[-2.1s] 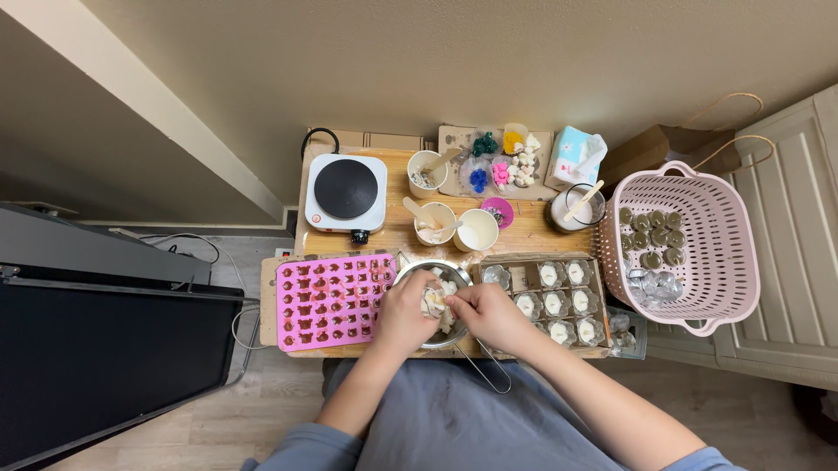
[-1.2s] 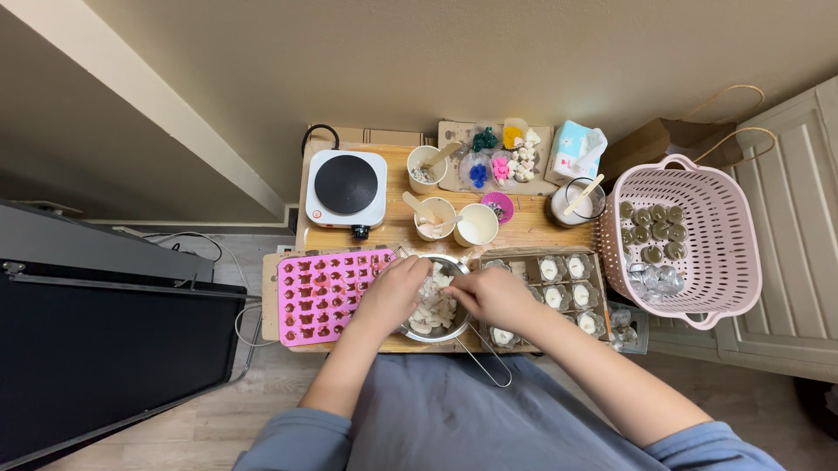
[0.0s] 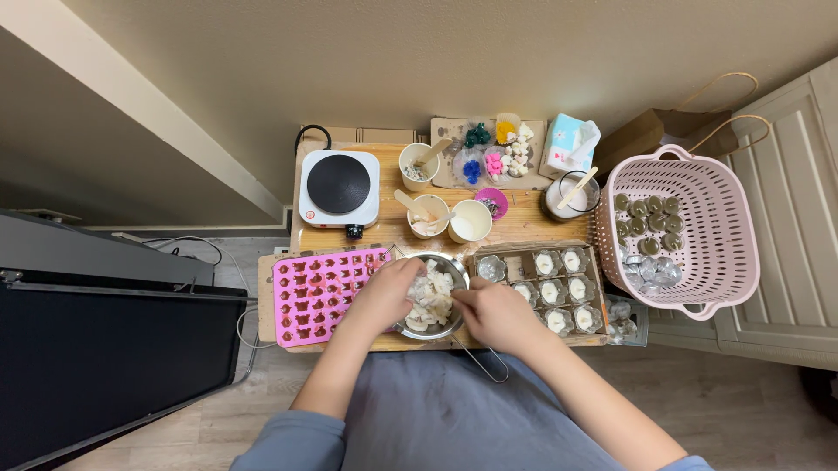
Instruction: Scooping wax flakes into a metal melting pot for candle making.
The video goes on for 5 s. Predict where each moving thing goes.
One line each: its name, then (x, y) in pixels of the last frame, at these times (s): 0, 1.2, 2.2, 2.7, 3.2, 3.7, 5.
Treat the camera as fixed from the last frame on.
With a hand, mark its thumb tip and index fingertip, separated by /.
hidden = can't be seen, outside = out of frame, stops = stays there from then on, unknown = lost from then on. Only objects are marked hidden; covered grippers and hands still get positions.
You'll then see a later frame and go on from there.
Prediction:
small faceted glass candle holder: (420, 288) (437, 305) (435, 292) (433, 283) (439, 285) (440, 286) (446, 308)
flat wooden craft stick: (446, 294) (439, 294) (444, 277) (452, 282) (449, 283) (449, 283) (455, 293)
left hand: (406, 297)/(421, 269) (438, 317)/(439, 287) (438, 311)/(440, 271) (452, 300)/(434, 261) (445, 296)/(433, 263) (444, 295)/(440, 266) (450, 314)/(453, 285)
right hand: (458, 307)/(455, 299) (460, 304)/(459, 300) (466, 290)/(465, 282) (471, 296)/(477, 290) (470, 307)/(474, 305) (471, 308)/(468, 291) (462, 298)/(461, 295)

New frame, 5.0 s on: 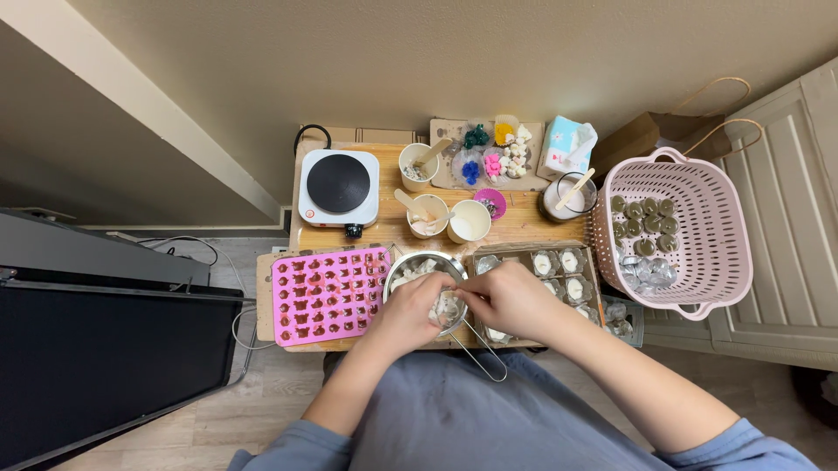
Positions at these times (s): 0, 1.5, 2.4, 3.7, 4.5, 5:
small faceted glass candle holder: (445, 309) (438, 288) (444, 309) (431, 287) (444, 302) (438, 296)
flat wooden craft stick: (454, 293) (450, 287) (446, 292) (457, 272) (454, 293) (447, 281)
left hand: (449, 314)/(452, 286) (443, 292)/(431, 267) (444, 314)/(444, 286) (446, 294)/(428, 265) (450, 305)/(443, 278) (437, 303)/(440, 272)

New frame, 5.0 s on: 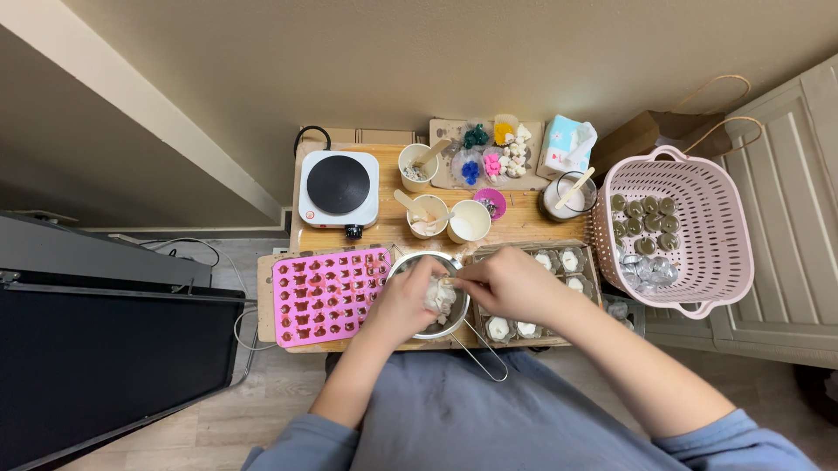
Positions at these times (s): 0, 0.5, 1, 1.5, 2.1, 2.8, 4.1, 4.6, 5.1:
small faceted glass candle holder: (439, 296) (419, 285) (422, 287) (420, 285) (436, 288) (440, 283) (434, 295) (414, 290) (421, 282)
left hand: (438, 302)/(440, 271) (407, 304)/(409, 266) (423, 309)/(419, 272) (437, 299)/(428, 269) (442, 291)/(433, 267) (442, 291)/(433, 263) (430, 310)/(433, 275) (397, 299)/(409, 271) (422, 302)/(419, 269)
right hand: (461, 287)/(460, 286) (452, 291)/(455, 286) (466, 296)/(470, 292) (468, 295)/(472, 296) (450, 300)/(458, 309) (454, 300)/(466, 310) (445, 292)/(452, 308) (461, 295)/(457, 285) (465, 295)/(464, 289)

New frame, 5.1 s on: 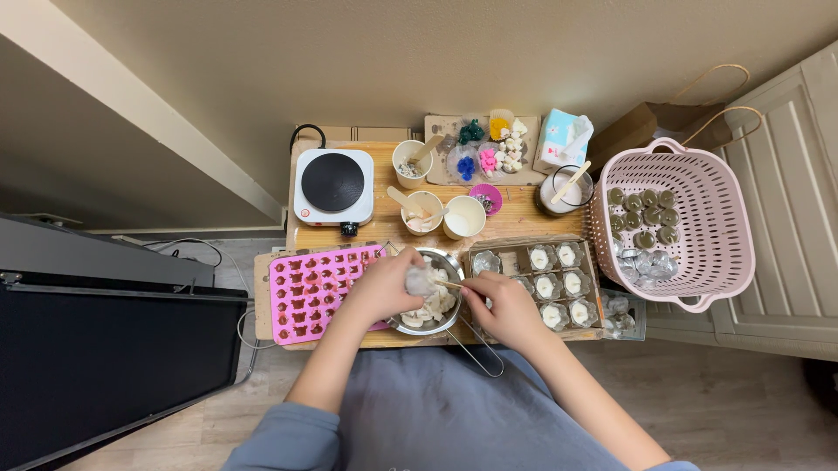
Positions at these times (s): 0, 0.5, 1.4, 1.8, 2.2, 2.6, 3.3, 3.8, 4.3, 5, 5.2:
small faceted glass candle holder: (420, 280) (427, 288) (433, 287) (428, 282) (408, 274) (389, 269) (398, 282) (423, 289) stops
flat wooden craft stick: (448, 284) (444, 284) (434, 303) (432, 303) (438, 292) (444, 283) (453, 284) (437, 290) (434, 304) (433, 301) (441, 291)
left hand: (421, 300)/(419, 267) (437, 294)/(438, 268) (432, 296)/(436, 269) (434, 283)/(427, 260) (419, 283)/(406, 252) (398, 282)/(387, 249) (416, 287)/(401, 261) (428, 296)/(427, 264) (437, 291)/(432, 268) (442, 287)/(431, 265) (445, 288)/(430, 265)
right hand: (464, 293)/(463, 287) (465, 307)/(461, 294) (445, 314)/(445, 318) (445, 313)/(431, 320) (455, 304)/(441, 307) (455, 310)/(447, 284) (470, 297)/(466, 288) (451, 311)/(451, 298) (447, 315)/(440, 306) (446, 321)/(440, 305) (457, 308)/(452, 295)

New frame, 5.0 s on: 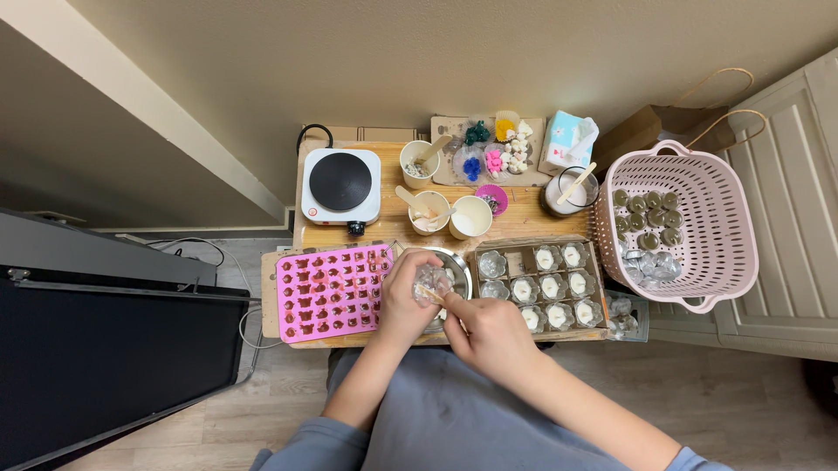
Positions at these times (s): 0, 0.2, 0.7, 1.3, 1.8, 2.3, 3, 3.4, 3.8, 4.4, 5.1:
small faceted glass candle holder: (431, 284) (429, 283) (434, 288) (434, 284) (439, 282) (430, 277) (427, 275) (433, 279) (398, 267) (402, 275) (397, 261)
flat wooden craft stick: (436, 297) (445, 287) (445, 288) (447, 284) (439, 300) (451, 284) (449, 291) (439, 297) (457, 283) (440, 287) (442, 288)
left hand: (444, 284)/(434, 262) (448, 285)/(434, 261) (445, 296)/(440, 268) (439, 290)/(441, 263) (438, 284)/(439, 261) (435, 283)/(430, 254) (425, 288)/(428, 255) (416, 286)/(430, 258) (408, 274)/(398, 246) (426, 300)/(412, 258) (418, 284)/(400, 239)
right hand: (449, 318)/(443, 302) (460, 304)/(455, 291) (461, 305)/(459, 300) (459, 306)/(461, 289) (452, 314)/(444, 312) (473, 300)/(465, 292) (471, 303)/(456, 299) (451, 308)/(441, 303) (475, 295)/(459, 295) (459, 307)/(442, 281) (459, 303)/(450, 284)

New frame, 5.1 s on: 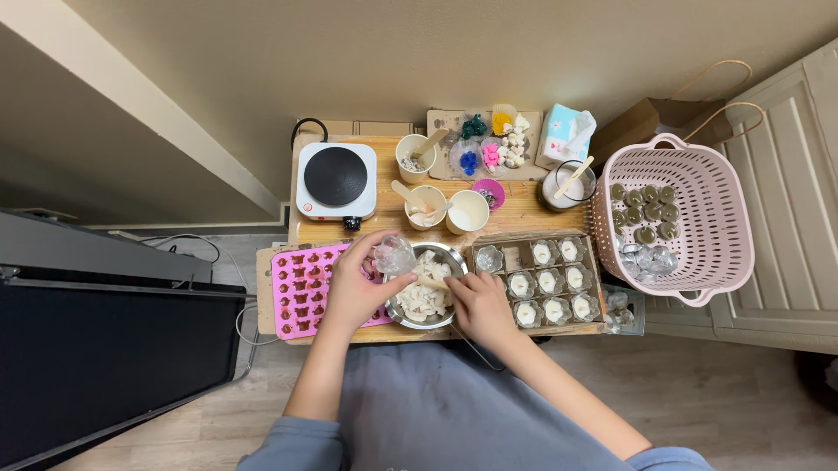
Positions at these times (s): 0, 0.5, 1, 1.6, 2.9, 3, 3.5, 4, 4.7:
small faceted glass candle holder: (392, 255) (476, 243) (515, 255) hidden hidden hidden hidden hidden (522, 250)
flat wooden craft stick: (437, 283) (499, 277) (545, 280) (563, 287) (658, 265) (665, 264) (699, 262) (563, 230) (489, 227)
faceted glass holder with white wax: (542, 253) (542, 253) (542, 253) (542, 253) hidden hidden (558, 234) (480, 260) (455, 304)
left hand: (413, 278)/(394, 234) (483, 261)/(486, 225) (505, 275)/(522, 241) (522, 260)/(542, 236) (538, 246)/(536, 244) (540, 248)/(541, 244) (556, 254)/(555, 218) (491, 282)/(492, 241) (469, 327)/(486, 271)
right hand: (455, 298)/(446, 279) (511, 292)/(502, 294) (549, 300)/(537, 297) (568, 295)/(552, 288) (660, 275)/(666, 274) (666, 272)/(672, 273) (698, 262)/(701, 273) (564, 234)/(562, 237) (490, 227)/(484, 232)

